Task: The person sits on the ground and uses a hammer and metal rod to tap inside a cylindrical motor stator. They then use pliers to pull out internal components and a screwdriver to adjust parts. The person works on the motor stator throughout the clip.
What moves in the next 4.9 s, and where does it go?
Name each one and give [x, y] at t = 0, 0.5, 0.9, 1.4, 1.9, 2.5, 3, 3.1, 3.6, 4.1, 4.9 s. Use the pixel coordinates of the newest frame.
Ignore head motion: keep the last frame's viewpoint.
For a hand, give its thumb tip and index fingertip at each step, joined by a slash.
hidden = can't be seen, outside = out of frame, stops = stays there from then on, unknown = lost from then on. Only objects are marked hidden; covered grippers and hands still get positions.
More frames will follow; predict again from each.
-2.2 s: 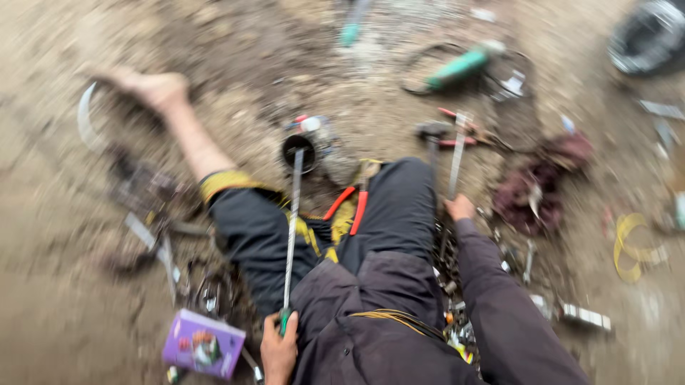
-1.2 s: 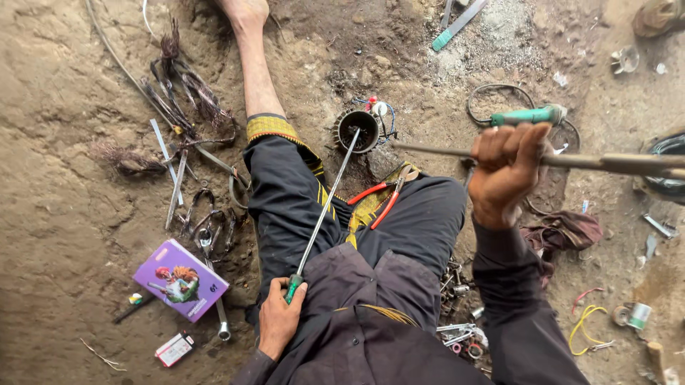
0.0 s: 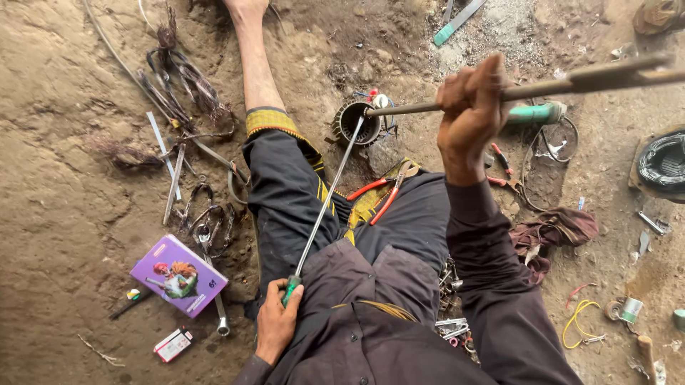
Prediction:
long green-handled screwdriver: [324, 211] [306, 221] [327, 208] stops
long metal rod: [514, 94] [537, 115] [543, 154] [541, 164] [532, 168] [496, 133] [504, 119] [501, 133] [526, 91] [522, 130] [427, 63]
left hand: [299, 288]/[288, 285] [280, 312]/[272, 309] [300, 290]/[289, 283] [301, 289]/[295, 284] [313, 277]/[310, 281] [315, 277]/[310, 280] [315, 277]/[311, 281] [315, 277]/[311, 280] [312, 281]/[313, 282] [317, 275]/[312, 288] [313, 284]/[307, 289]
right hand: [495, 75]/[476, 104] [535, 92]/[509, 123] [561, 129]/[528, 155] [560, 138]/[527, 165] [546, 148]/[513, 172] [470, 112]/[455, 136] [477, 97]/[461, 124] [473, 110]/[459, 133] [515, 68]/[491, 101] [525, 102]/[499, 130] [473, 7]/[453, 35]

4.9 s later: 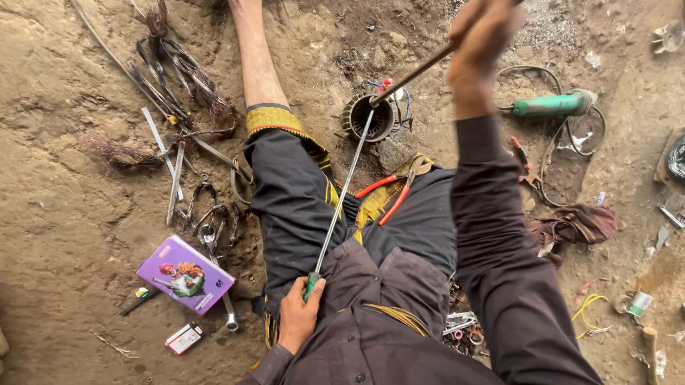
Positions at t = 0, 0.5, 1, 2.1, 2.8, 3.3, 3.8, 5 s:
long metal rod: [449, 48] [498, 220] [511, 196] [442, 161] [453, 43] [436, 54] hidden [504, 60]
right hand: outside/[481, 16] [490, 201]/[472, 203] [497, 169]/[478, 184] [425, 133]/[417, 150] outside/[496, 2] outside/[472, 19] unknown

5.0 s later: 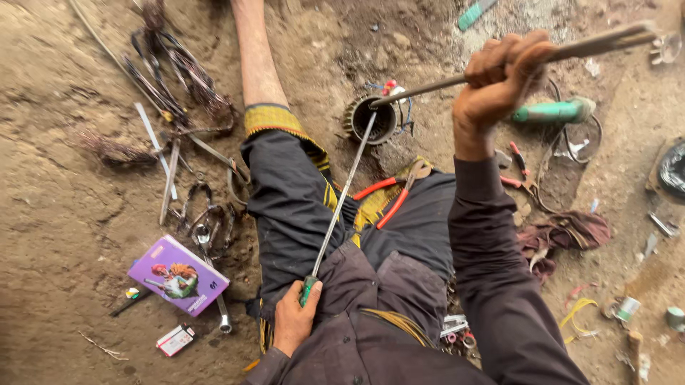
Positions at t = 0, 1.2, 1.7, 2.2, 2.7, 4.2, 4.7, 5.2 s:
long green-handled screwdriver: [339, 207] [338, 207] [284, 198] [293, 141] [326, 125] [281, 121] [282, 175] [295, 178]
long metal rod: [508, 66] [536, 71] [576, 206] [601, 264] [589, 274] [424, 163] [413, 98] [454, 77]
left hand: [318, 284]/[308, 296] [322, 289]/[306, 296] [244, 278]/[227, 280] [235, 180]/[184, 175] [272, 156]/[223, 152] [238, 135]/[205, 129] [256, 215]/[224, 217] [241, 241]/[223, 240]
right hand: [550, 49]/[515, 66] [560, 37]/[540, 57] [662, 196]/[620, 221] [676, 267]/[628, 286] [637, 267]/[598, 291] [364, 114]/[382, 115] [376, 102]/[349, 81] [399, 69]/[391, 69]

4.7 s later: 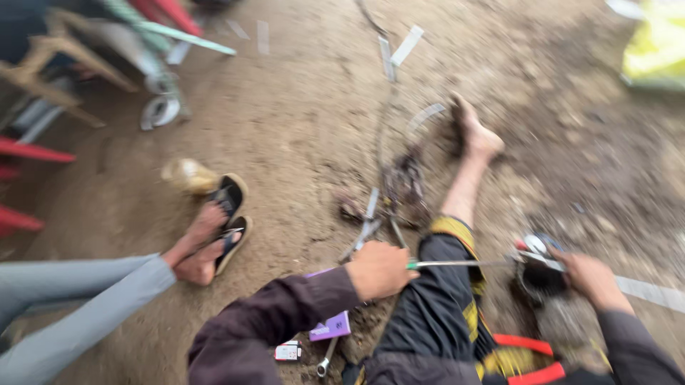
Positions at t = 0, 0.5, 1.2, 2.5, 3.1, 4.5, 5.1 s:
long green-handled screwdriver: [449, 263] [456, 277] [483, 254] [418, 239] [422, 268] [432, 267] [429, 286]
long metal rod: [610, 281] [668, 275] outside outside outside [613, 341] [615, 275]
cylindrical motor stator: [541, 276] [563, 274] [563, 274] [527, 266] [536, 279] [542, 276] [530, 268]
left hand: [416, 278]/[395, 269] [395, 292]/[382, 287] [450, 246]/[431, 233] [359, 243]/[347, 230] [354, 277]/[348, 269] [362, 278]/[358, 269] [370, 309]/[361, 302]
right hand: [562, 267]/[539, 238] [596, 243]/[587, 240] outside outside outside [568, 279]/[577, 265] [558, 243]/[556, 241]

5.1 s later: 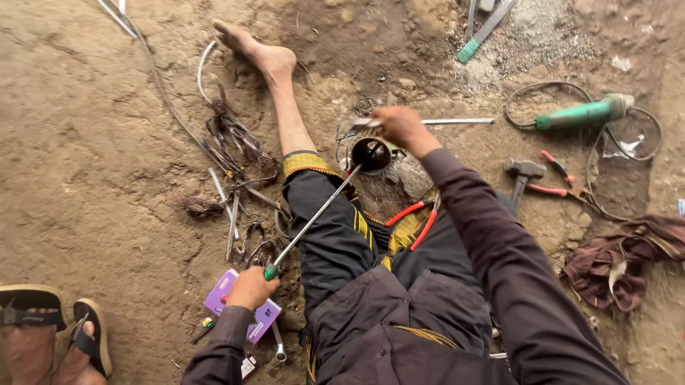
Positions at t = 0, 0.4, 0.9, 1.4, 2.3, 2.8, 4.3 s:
long green-handled screwdriver: [312, 221] [334, 228] [343, 221] [343, 230] [343, 224] [341, 228] [333, 223]
long metal rod: [423, 122] [546, 171] [528, 219] [511, 190] [480, 168] [454, 157] [459, 165]
left hand: [277, 281]/[266, 280] [321, 294]/[307, 309] [329, 289]/[323, 303] [330, 291]/[324, 305] [332, 284]/[323, 296] [331, 286]/[322, 295] [318, 289]/[298, 290]
right hand: [377, 121]/[376, 120] [608, 142]/[576, 173] [590, 235]/[550, 245] [503, 178]/[495, 198] [468, 151]/[462, 173] [444, 139]/[439, 164] [453, 141]/[442, 161]

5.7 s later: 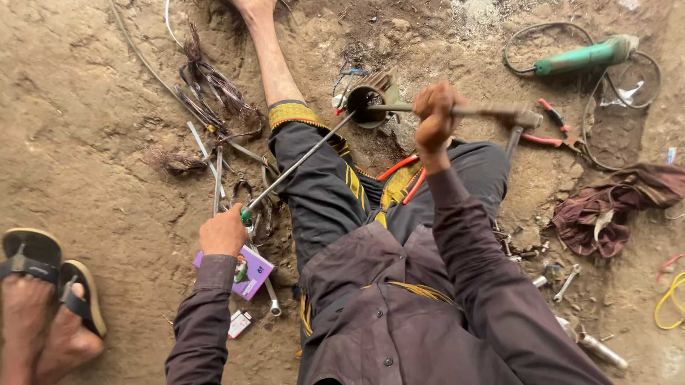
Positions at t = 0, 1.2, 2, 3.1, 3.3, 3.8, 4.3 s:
long green-handled screwdriver: [294, 167] [333, 157] [304, 175] [323, 185] [327, 187] [335, 191] [336, 191]
long metal rod: [444, 110] [463, 89] [422, 110] [494, 103] [488, 113] [467, 99] [425, 97]
cylindrical motor stator: [368, 103] [384, 84] [372, 108] [321, 84] [323, 84] [337, 87] [338, 88]
left hand: [235, 219]/[239, 213] [319, 222]/[308, 194] [271, 236]/[259, 225] [316, 254]/[308, 249] stops
right hand: [463, 83]/[449, 108] [453, 83]/[441, 87] [380, 97]/[395, 89] [585, 66]/[559, 106] [563, 81]/[528, 120] [507, 82]/[490, 116] [409, 84]/[415, 110]

